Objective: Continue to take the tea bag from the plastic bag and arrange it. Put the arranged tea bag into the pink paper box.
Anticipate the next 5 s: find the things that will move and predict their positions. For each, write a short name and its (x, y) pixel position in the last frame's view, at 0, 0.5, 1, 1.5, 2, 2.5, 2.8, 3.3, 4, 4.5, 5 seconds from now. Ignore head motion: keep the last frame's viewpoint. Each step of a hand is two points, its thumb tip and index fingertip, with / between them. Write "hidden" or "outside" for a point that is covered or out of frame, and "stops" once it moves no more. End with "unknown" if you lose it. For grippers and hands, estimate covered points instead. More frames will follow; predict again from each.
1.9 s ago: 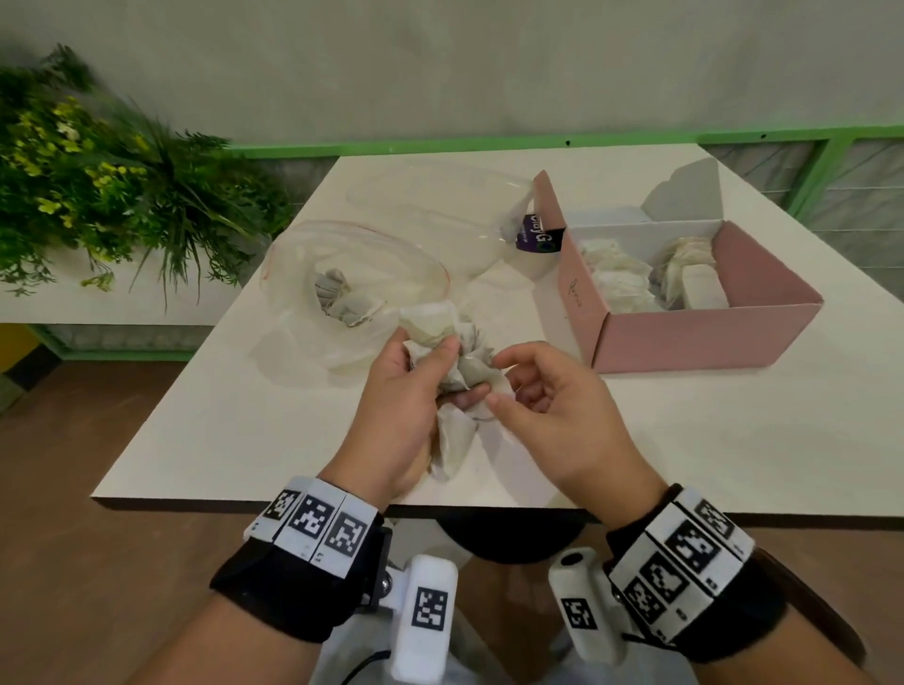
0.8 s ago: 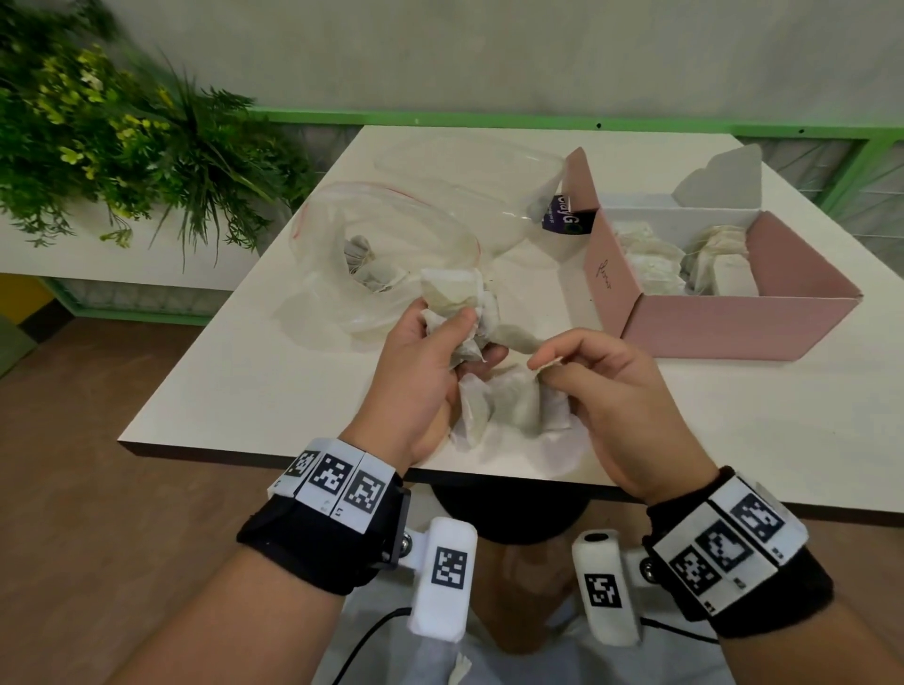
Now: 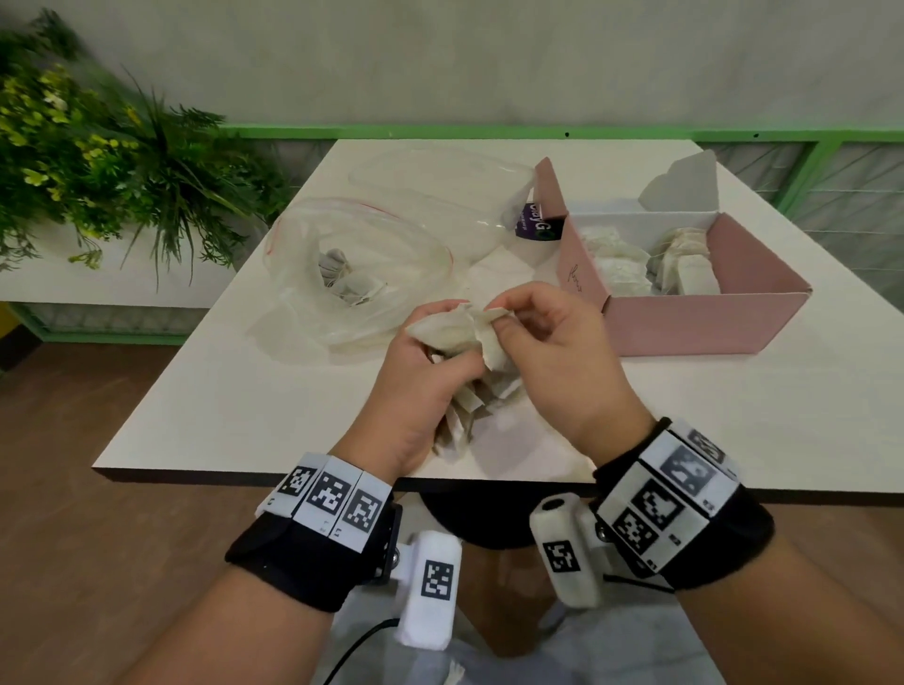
bunch of tea bags: (455, 360) (443, 353) (439, 349) (439, 340) (434, 343) (440, 334) (440, 331) (441, 331) (432, 332) (443, 340) (423, 337)
white tea bag: (492, 343) (486, 327) (493, 321) (486, 321) (486, 319) (631, 164) (626, 275) (614, 276) hidden hidden hidden
white tea bag: hidden hidden hidden hidden hidden hidden hidden hidden hidden (512, 381) (447, 414)
left hand: (496, 360)/(476, 311) (489, 349)/(469, 318) (478, 345)/(467, 317) (469, 328)/(473, 321) (451, 323)/(464, 314) (451, 323)/(460, 317) (450, 323)/(460, 314) (450, 319)/(461, 316) (449, 323)/(456, 322) (436, 310)/(458, 320) (409, 297)/(455, 319)
right hand: (496, 316)/(488, 315) (503, 299)/(502, 306) (521, 301)/(519, 287) (502, 307)/(505, 291) (500, 317)/(508, 319) (649, 163)/(661, 151) (639, 287)/(640, 281) (616, 279)/(629, 282) (468, 425)/(486, 429) (527, 352)/(500, 354) (457, 398)/(413, 395)

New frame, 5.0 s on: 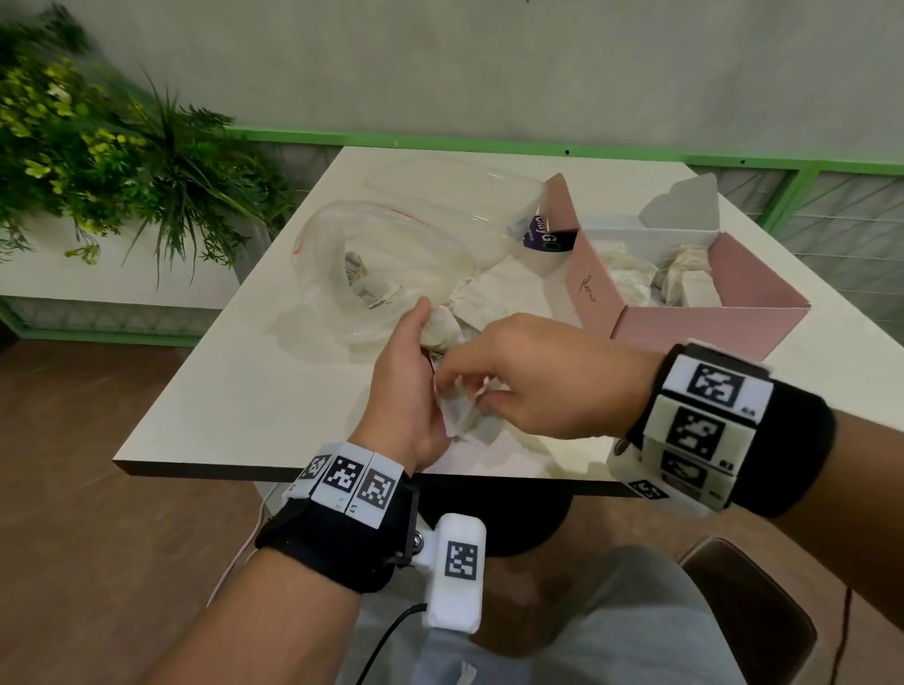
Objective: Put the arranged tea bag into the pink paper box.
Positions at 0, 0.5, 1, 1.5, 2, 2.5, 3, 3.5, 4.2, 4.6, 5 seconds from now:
bunch of tea bags: (446, 339) (435, 333) (429, 319) (437, 331) (443, 346) (448, 355) (461, 336) (469, 332) stops
white tea bag: (473, 412) (458, 417) (456, 413) (464, 425) (459, 370) (460, 325) (659, 185) (634, 291) (629, 286) (626, 283) (618, 290)
left hand: (435, 300)/(478, 322) (389, 284)/(473, 302) (389, 284)/(476, 307) (396, 286)/(478, 298) (403, 288)/(470, 305) (405, 293)/(473, 299) (442, 300)/(479, 308) (451, 301)/(483, 304) (453, 299)/(482, 303) (454, 303)/(482, 301) (452, 309)/(479, 305)
right hand: (483, 397)/(440, 393) (449, 411)/(445, 403) (458, 408)/(439, 381) (477, 402)/(457, 404) (471, 355)/(457, 354) (461, 332)/(438, 281) (671, 183)/(669, 176) (640, 304)/(652, 309) (640, 299)/(641, 302) (649, 300)/(655, 307) (631, 296)/(643, 314)

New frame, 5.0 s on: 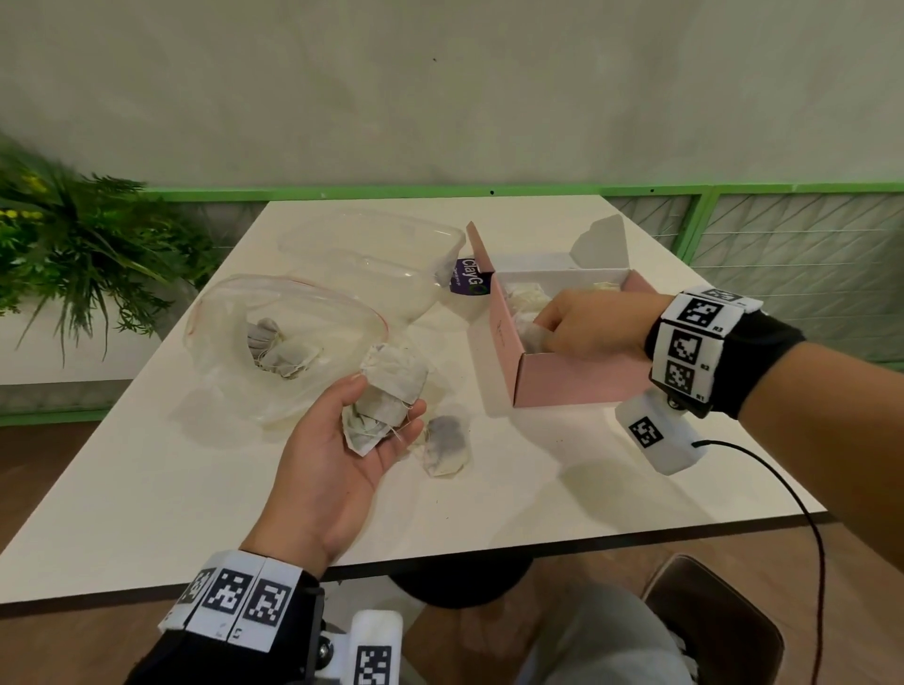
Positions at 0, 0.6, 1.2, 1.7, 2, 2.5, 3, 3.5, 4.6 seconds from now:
bunch of tea bags: (384, 398) (393, 399) (390, 400) (369, 403) (365, 409) (368, 407) (368, 407) (378, 413) (402, 438)
white tea bag: hidden hidden (440, 383) (490, 449) (468, 485) (434, 497) (459, 454) (446, 429) (436, 423)
left hand: (361, 378)/(394, 367) (389, 387)/(392, 371) (402, 399)/(398, 386) (365, 379)/(363, 385) (358, 376)/(361, 383) (359, 379)/(362, 389) (364, 379)/(368, 387) (378, 384)/(384, 388) (409, 405)/(424, 424)
right hand: (547, 340)/(560, 358) (500, 307)/(501, 304) (452, 368)/(456, 373) (488, 429)/(491, 440) (456, 473)/(447, 473) (437, 479)/(438, 487) (450, 442)/(449, 433) (445, 419)/(442, 401) (441, 419)/(444, 393)

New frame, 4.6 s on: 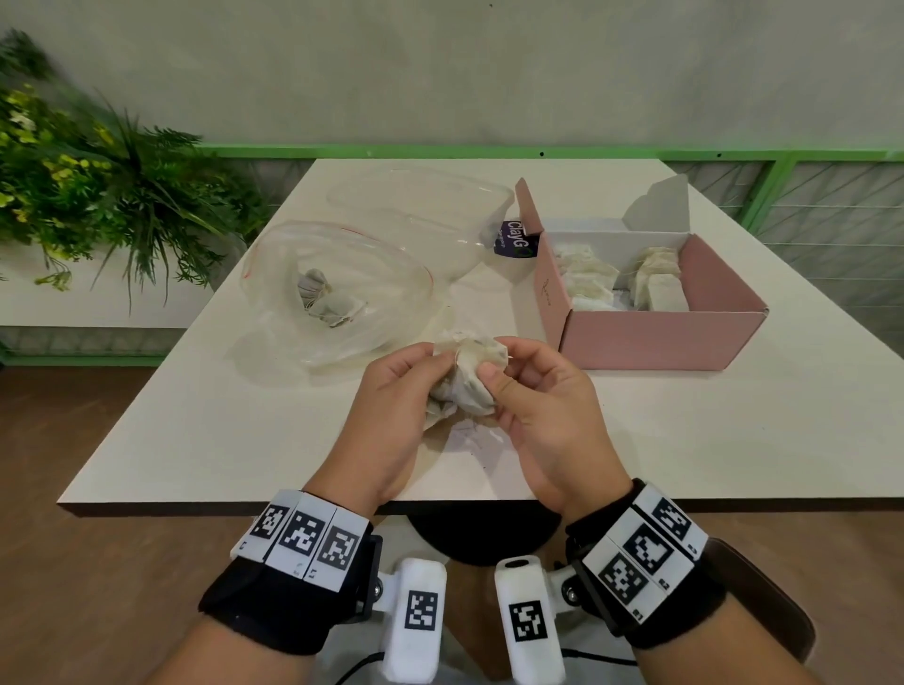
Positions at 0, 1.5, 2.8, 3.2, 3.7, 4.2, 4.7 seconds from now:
bunch of tea bags: (444, 388) (431, 371) (439, 377) (447, 405) (443, 392) (444, 401) (439, 401)
white tea bag: (477, 376) (503, 366) (505, 377) (493, 377) (500, 358) (479, 363) (485, 365)
left hand: (452, 356)/(465, 376) (462, 384)/(455, 337) (455, 347)/(454, 372) (476, 358)/(490, 373) (457, 353)/(468, 361) (463, 349)/(477, 360) (452, 351)/(466, 358)
right hand: (483, 372)/(487, 347) (515, 359)/(511, 342) (509, 369)/(497, 356) (498, 359)/(491, 359) (511, 358)/(511, 361) (487, 363)/(493, 347) (491, 363)/(492, 357)

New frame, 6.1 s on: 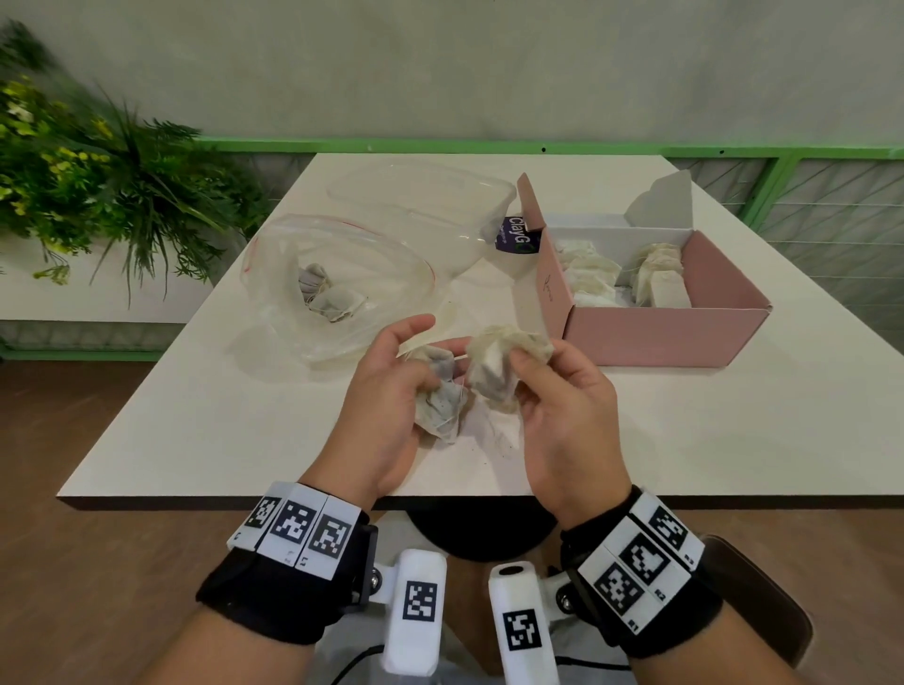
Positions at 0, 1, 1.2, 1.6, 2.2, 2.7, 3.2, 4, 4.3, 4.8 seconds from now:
bunch of tea bags: (439, 395) (443, 428) (444, 433) (445, 426) (444, 429) (456, 441) (458, 437) (462, 448) stops
white tea bag: (503, 363) (485, 383) (477, 381) (492, 376) (488, 371) (495, 357) (515, 356) (506, 356) (497, 363) (492, 365)
left hand: (432, 382)/(438, 323) (468, 370)/(466, 342) (473, 381)/(467, 361) (457, 351)/(484, 364) (448, 344)/(472, 373) (481, 375)/(474, 319) (485, 377)/(461, 317) (475, 361)/(494, 359) (504, 378)/(504, 360) (476, 369)/(479, 354)
right hand: (512, 357)/(509, 346) (489, 370)/(486, 360) (485, 374)/(478, 362) (495, 363)/(495, 351) (501, 367)/(507, 363) (498, 361)/(494, 341) (526, 352)/(503, 338) (511, 360)/(491, 343) (508, 349)/(491, 338) (496, 356)/(482, 352)

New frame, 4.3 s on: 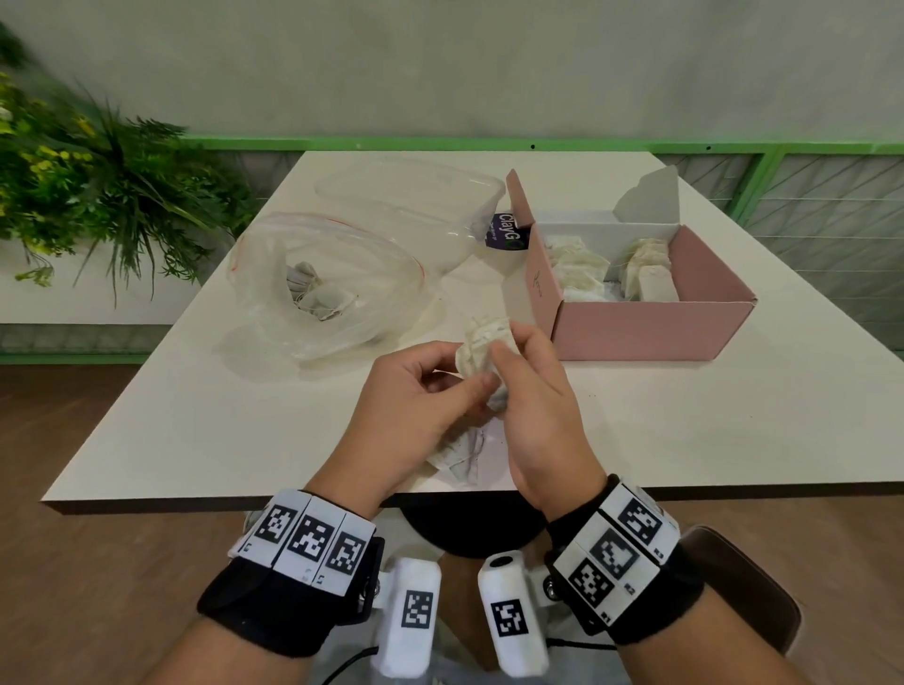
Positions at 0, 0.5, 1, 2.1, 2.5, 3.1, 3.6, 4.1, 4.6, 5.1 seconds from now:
bunch of tea bags: (458, 452) (454, 447) (455, 449) (445, 447) (447, 447) (447, 448) (447, 447) (447, 445) (447, 448) (426, 466)
white tea bag: (487, 359) (482, 360) (501, 348) (608, 267) (675, 268) (652, 279) (639, 279) (638, 269) (666, 271) (666, 271)
left hand: (495, 374)/(494, 356) (466, 365)/(469, 350) (481, 373)/(477, 348) (475, 376)/(473, 352) (465, 374)/(472, 359) (445, 362)/(461, 352) (443, 359)/(458, 349) (442, 359)/(460, 350) (437, 348)/(452, 345) (394, 319)/(442, 337)
right hand: (498, 345)/(481, 335) (486, 352)/(473, 348) (493, 354)/(477, 345) (608, 269)/(620, 269) (677, 276)/(687, 268) (666, 291)/(657, 273) (673, 282)/(650, 280) (677, 264)/(666, 265) (667, 254)/(674, 208) (446, 512)/(445, 447)

